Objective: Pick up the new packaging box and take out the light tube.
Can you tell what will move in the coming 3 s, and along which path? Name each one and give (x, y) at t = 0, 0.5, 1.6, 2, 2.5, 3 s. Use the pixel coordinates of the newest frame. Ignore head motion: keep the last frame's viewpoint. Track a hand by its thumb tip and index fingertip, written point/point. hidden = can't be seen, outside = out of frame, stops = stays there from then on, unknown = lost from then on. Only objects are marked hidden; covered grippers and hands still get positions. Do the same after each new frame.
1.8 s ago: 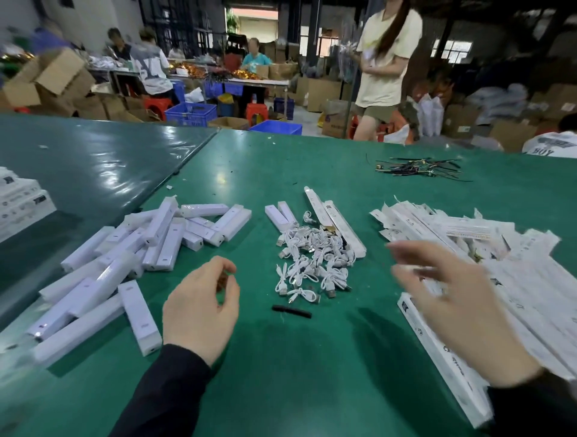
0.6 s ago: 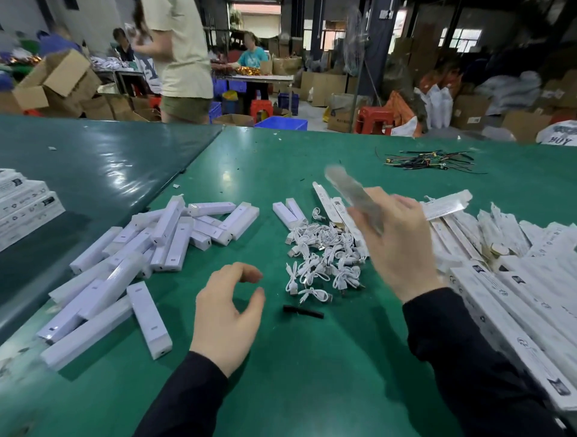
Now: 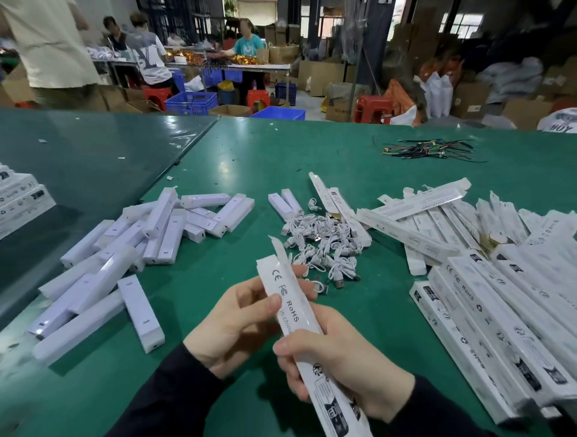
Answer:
long white printed box: (309, 347) (302, 335) (308, 362) (303, 365) (309, 379) (308, 385)
left hand: (292, 303)/(309, 277) (271, 275)/(287, 268) (305, 311)/(305, 281) (307, 315)/(304, 284) (319, 326)/(319, 307) (316, 326)/(307, 305)
right hand: (271, 348)/(273, 335) (288, 291)/(262, 316) (306, 297)/(300, 287) (305, 301)/(307, 281) (319, 272)/(295, 281) (311, 293)/(295, 291)

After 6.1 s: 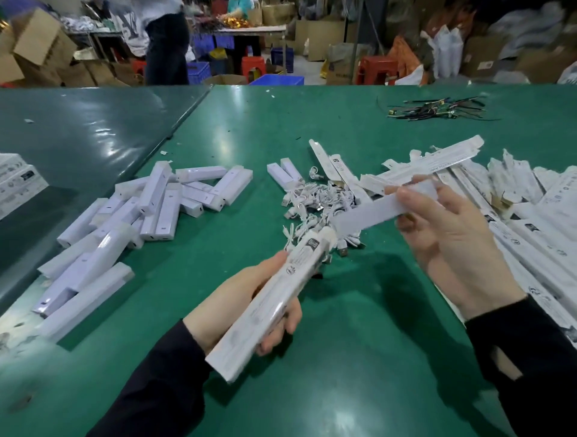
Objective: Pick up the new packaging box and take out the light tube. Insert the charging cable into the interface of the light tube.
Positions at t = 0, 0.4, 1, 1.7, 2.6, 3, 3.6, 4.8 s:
long white printed box: hidden hidden (268, 328) (279, 308) (252, 281) (262, 292) (278, 323) (274, 331)
white light tube: (385, 208) (393, 233) (396, 281) hidden hidden hidden hidden hidden
coiled white USB cable: hidden hidden (321, 258) hidden (316, 267) (303, 284) (345, 227) (340, 264)
right hand: (408, 193)/(407, 179) (376, 225)/(362, 209) (380, 277)/(369, 273) (347, 231)/(338, 246) (325, 258)/(321, 257) (308, 275)/(301, 260) (347, 238)/(343, 218) (340, 273)/(333, 267)

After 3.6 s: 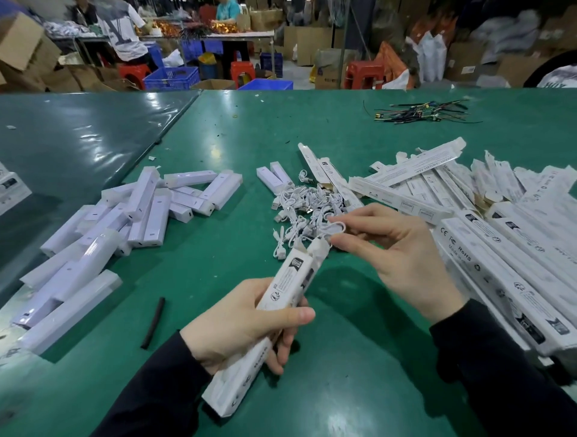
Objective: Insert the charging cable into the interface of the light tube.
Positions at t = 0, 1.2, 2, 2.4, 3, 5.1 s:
long white printed box: (266, 326) (263, 334) (259, 334) (255, 340) (264, 355) hidden
coiled white USB cable: (331, 229) (327, 266) hidden hidden hidden hidden
left hand: (320, 316)/(304, 309) (316, 332)/(301, 316) (303, 283)/(308, 247) (298, 270)/(296, 262) (313, 281)/(309, 279) unknown
right hand: (333, 239)/(329, 219) (327, 274)/(321, 269) (310, 263)/(302, 256) (303, 266)/(297, 262) (303, 268)/(298, 265) unknown

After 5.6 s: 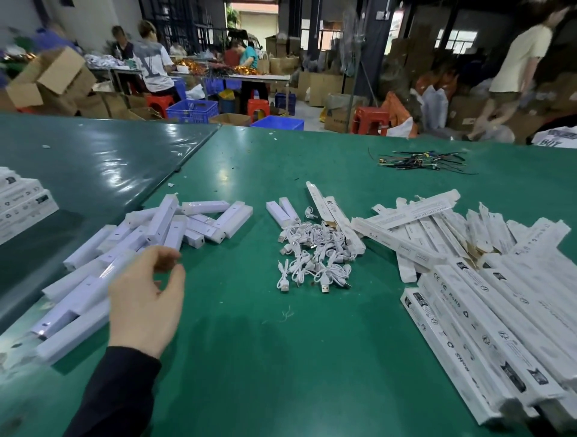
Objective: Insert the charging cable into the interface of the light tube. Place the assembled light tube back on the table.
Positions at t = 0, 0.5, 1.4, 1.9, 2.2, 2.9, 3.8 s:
long white printed box: (399, 243) (399, 243) (291, 324) (288, 336) (304, 353) (300, 368) (285, 365)

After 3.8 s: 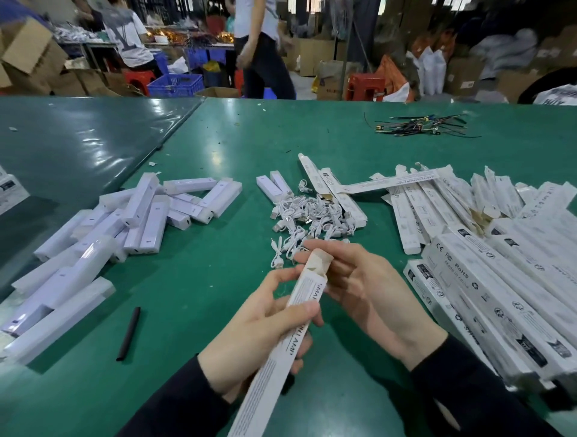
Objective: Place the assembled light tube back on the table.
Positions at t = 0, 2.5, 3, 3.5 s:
long white printed box: (282, 347) (67, 261) (124, 262) (170, 263)
left hand: (318, 308)/(315, 280) (56, 218)/(106, 202) unknown

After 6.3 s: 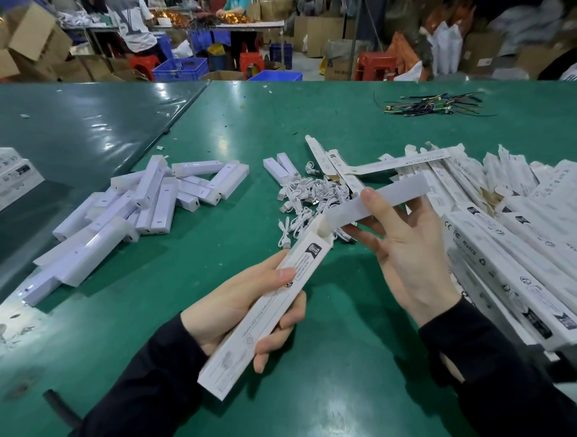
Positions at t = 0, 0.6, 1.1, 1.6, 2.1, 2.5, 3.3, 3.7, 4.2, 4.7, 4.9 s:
long white printed box: (267, 308) (264, 323) (268, 324) (264, 319) (240, 296) (246, 294) (252, 303) (249, 300) (241, 293) stops
white light tube: (376, 201) (351, 220) (344, 225) (323, 237) hidden hidden hidden hidden hidden hidden hidden
coiled white USB cable: (335, 230) (335, 230) (335, 230) (335, 230) (335, 230) (344, 222) (306, 281) (297, 270) (285, 262) stops
left hand: (300, 272)/(318, 259) (305, 283)/(323, 268) (306, 282)/(325, 266) (304, 277)/(324, 265) (270, 244)/(278, 240) (277, 250)/(279, 245) (296, 291)/(294, 268) (302, 295)/(288, 262) (289, 274)/(269, 256) (280, 273)/(269, 257) (276, 266)/(268, 252)
right hand: (367, 192)/(375, 189) (340, 211)/(367, 185) (346, 208)/(360, 190) (318, 218)/(303, 237) (344, 241)/(346, 218) (362, 216)/(358, 206) (326, 265)/(317, 239) (295, 285)/(293, 241) (284, 287)/(281, 230) (281, 290)/(281, 251) (287, 271)/(288, 246)

